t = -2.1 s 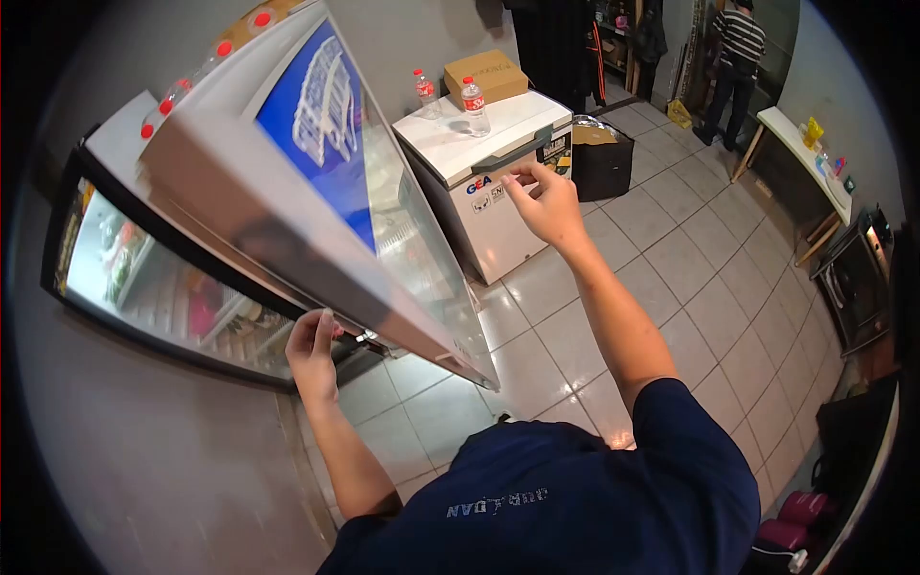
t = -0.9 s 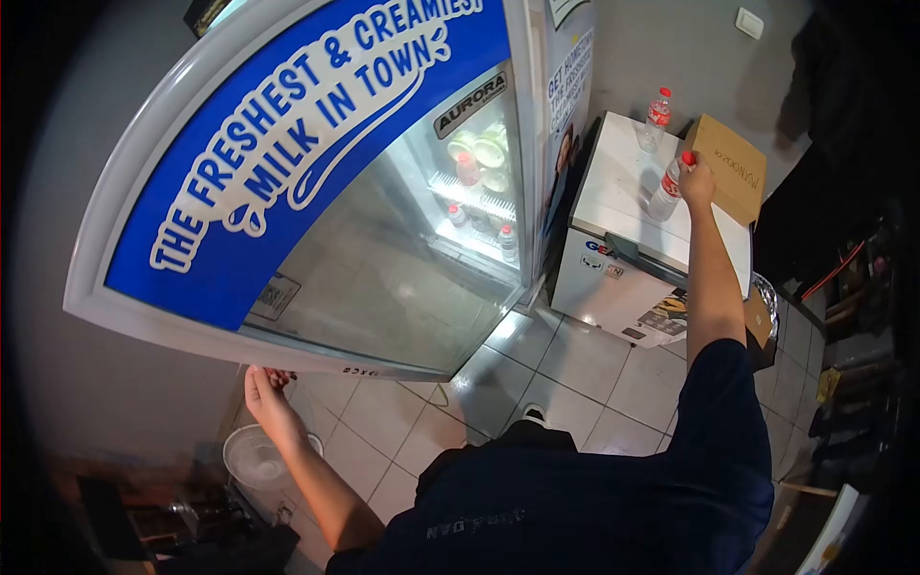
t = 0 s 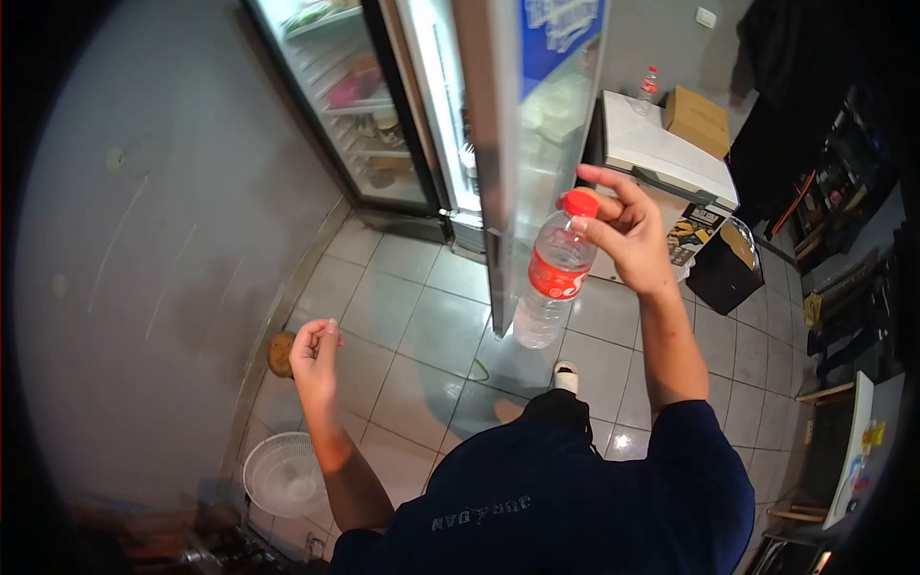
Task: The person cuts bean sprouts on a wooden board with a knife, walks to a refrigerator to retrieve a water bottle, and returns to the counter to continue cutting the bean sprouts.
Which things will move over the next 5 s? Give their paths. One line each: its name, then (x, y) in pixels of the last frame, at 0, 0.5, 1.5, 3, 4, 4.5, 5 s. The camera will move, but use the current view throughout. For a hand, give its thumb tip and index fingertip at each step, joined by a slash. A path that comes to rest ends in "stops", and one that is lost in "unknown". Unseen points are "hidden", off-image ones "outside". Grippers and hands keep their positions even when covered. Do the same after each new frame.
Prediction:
clear water bottle with red cap and label: (556, 273) (376, 284) (413, 162) (464, 183) stops
left hand: (330, 320)/(332, 319) (275, 355)/(278, 356) (302, 168)/(304, 170) (353, 182)/(352, 183) (302, 162)/(303, 164) (302, 141)/(304, 142) (321, 146)/(325, 146)
right hand: (576, 222)/(576, 166) (371, 262)/(375, 228) (415, 146)/(430, 136) (466, 175)/(472, 168) (448, 161)/(454, 158) (416, 108)/(419, 105) (487, 145)/(509, 131)

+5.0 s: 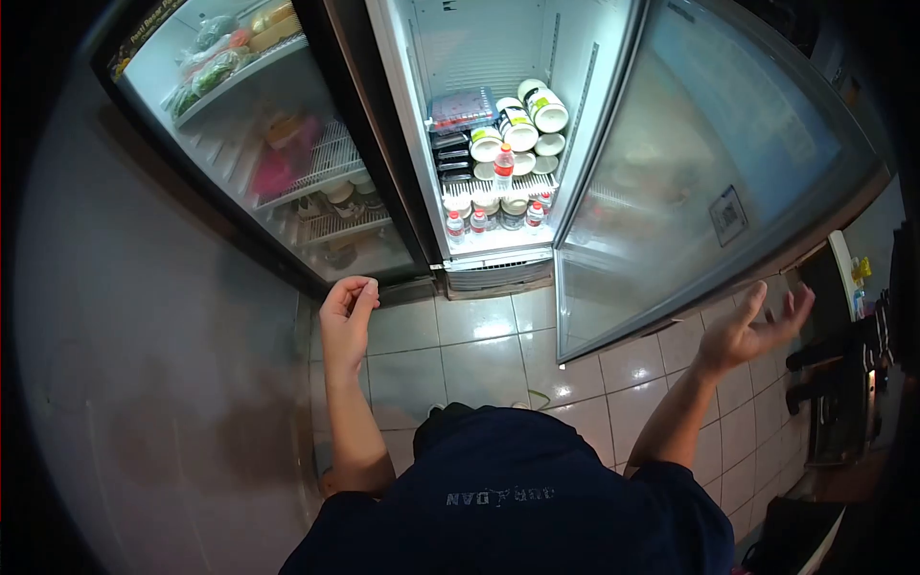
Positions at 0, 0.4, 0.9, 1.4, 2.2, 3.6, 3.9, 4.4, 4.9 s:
glass fridge door with blue milk banner: (697, 194) (685, 186) (679, 187) (659, 178) (548, 137) (521, 108) (515, 124) stops
left hand: (371, 281)/(373, 278) (404, 321)/(404, 316) (387, 324)/(387, 319) (326, 299)/(328, 297) unknown
right hand: (764, 285)/(809, 292) (748, 274)/(754, 250) (728, 268)/(736, 252) (646, 247)/(663, 221) (442, 169)/(456, 135) (423, 114)/(414, 84) (448, 139)/(452, 136) (496, 236)/(501, 234) (524, 277)/(517, 272)

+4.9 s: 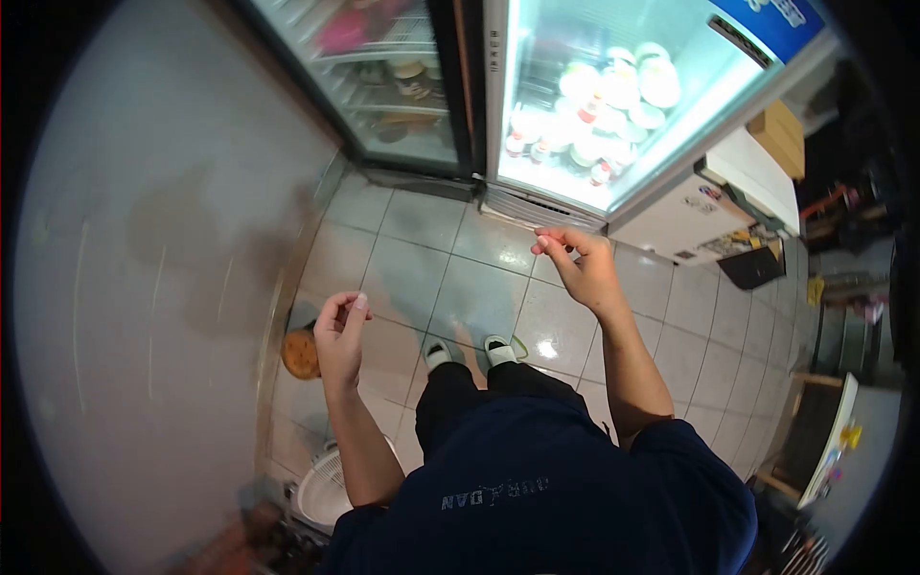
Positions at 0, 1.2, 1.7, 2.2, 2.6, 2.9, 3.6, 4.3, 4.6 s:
left hand: (359, 296)/(359, 293) outside outside outside outside outside outside stops
right hand: (541, 237)/(538, 228) outside outside outside outside outside outside stops

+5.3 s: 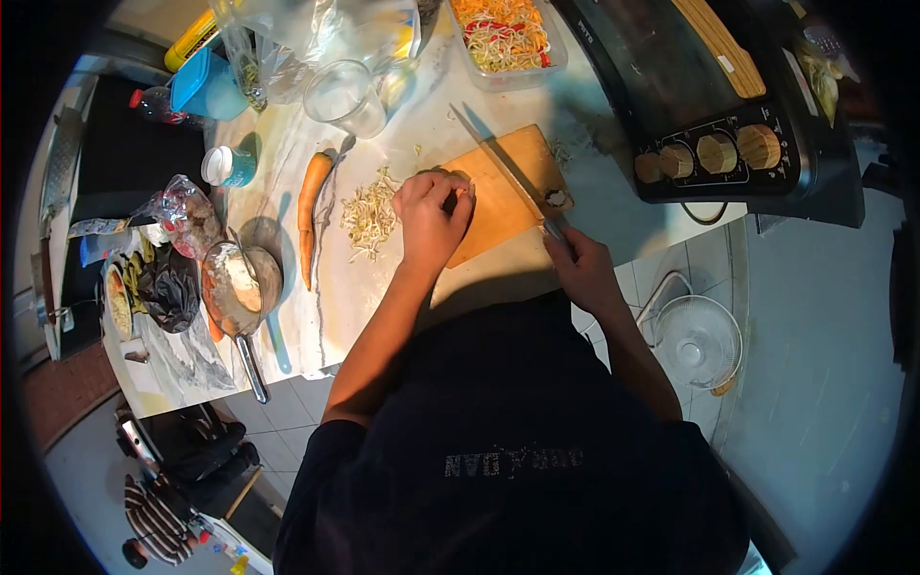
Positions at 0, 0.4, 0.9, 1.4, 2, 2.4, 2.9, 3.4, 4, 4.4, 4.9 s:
long kitchen knife: (513, 180) (495, 190) (497, 195) (546, 184) (575, 176) (526, 172) (516, 172) (514, 174) stops
pale bean sprout: (469, 183) (472, 185) (470, 183) (467, 169) (450, 84) hidden hidden hidden hidden hidden hidden
left hand: (467, 190)/(463, 185) (467, 190)/(467, 186) (467, 188)/(463, 184) (462, 172)/(456, 170) (456, 88)/(448, 73) (361, 195)/(354, 181) (374, 170)/(368, 165) (364, 170)/(358, 171) (335, 202)/(334, 198) (333, 207)/(329, 199) (335, 196)/(330, 189)
right hand: (548, 236)/(552, 242) (539, 241)/(543, 248) (543, 242)/(544, 245) (583, 238)/(581, 244) (603, 240)/(599, 239) (571, 234)/(571, 236) (562, 232)/(565, 227) (561, 233)/(563, 226) (552, 236)/(552, 232) stops

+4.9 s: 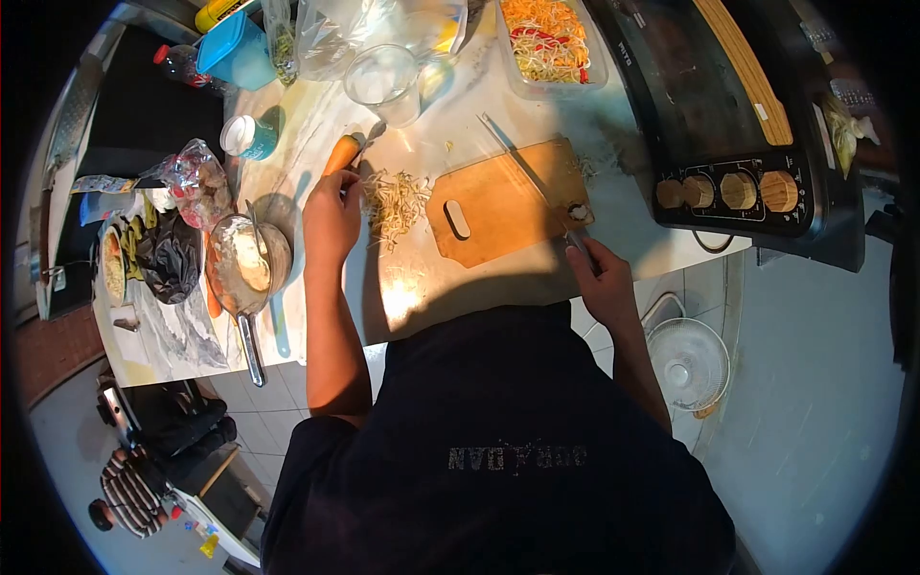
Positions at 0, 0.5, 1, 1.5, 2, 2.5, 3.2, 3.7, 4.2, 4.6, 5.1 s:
long kitchen knife: (536, 183) (535, 184) (538, 189) (535, 185) (548, 199) (545, 207) (541, 209) (547, 209) (544, 206) (602, 217) (618, 199)
pale bean sprout: hidden (371, 186) (373, 178) (365, 191) (497, 181) (513, 185) (514, 188) (509, 187) (507, 185) (503, 139) (524, 63)
left hand: (360, 181)/(354, 174) (362, 185)/(358, 183) (368, 184)/(363, 174) (359, 197)/(353, 193) (478, 187)/(471, 184) (506, 192)/(497, 192) (509, 193)/(502, 196) (504, 192)/(497, 192) (500, 192)/(492, 191) (498, 146)/(491, 143) (520, 65)/(513, 59)
right hand: (570, 246)/(572, 241) (572, 249)/(573, 242) (576, 253)/(576, 248) (573, 253)/(574, 247) (583, 264)/(582, 253) (579, 275)/(579, 260) (577, 273)/(576, 261) (581, 272)/(583, 254) (577, 268)/(581, 245) (614, 279)/(621, 258) (628, 269)/(635, 249)

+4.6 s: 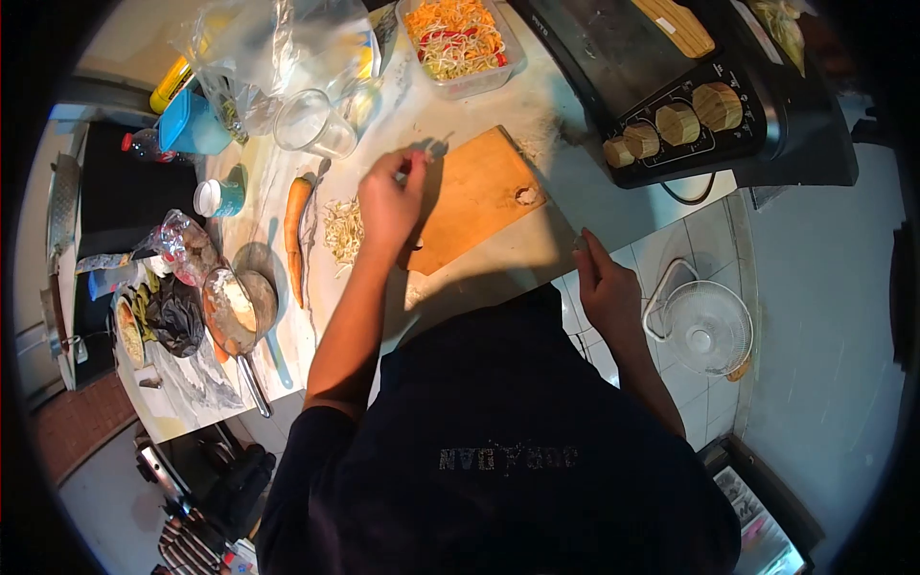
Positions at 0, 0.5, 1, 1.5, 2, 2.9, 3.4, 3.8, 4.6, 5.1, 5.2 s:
long kitchen knife: (549, 194) (559, 172) (470, 192) (487, 171) (479, 176) (505, 180) (485, 201) stops
pale bean sprout: (427, 145) (425, 67) hidden hidden hidden hidden hidden hidden hidden hidden hidden
pale bean sprout: hidden hidden hidden hidden (314, 214) (417, 186) (432, 198) (440, 194) (450, 195) stops
left hand: (423, 153)/(418, 152) (420, 72)/(415, 67) (325, 211)/(319, 200) (322, 230)/(314, 219) (300, 211)/(295, 212) (405, 188)/(400, 182) (435, 206)/(420, 200) (436, 199)/(427, 205) (448, 198)/(438, 204) stops
right hand: (576, 255)/(581, 231) (586, 240)/(592, 218) (529, 245)/(529, 225) (539, 229)/(544, 210) (535, 231)/(537, 212) (554, 236)/(557, 217) (537, 258)/(540, 240) (522, 261)/(526, 242) (521, 262)/(524, 244) (520, 256)/(523, 228) (522, 256)/(526, 229)

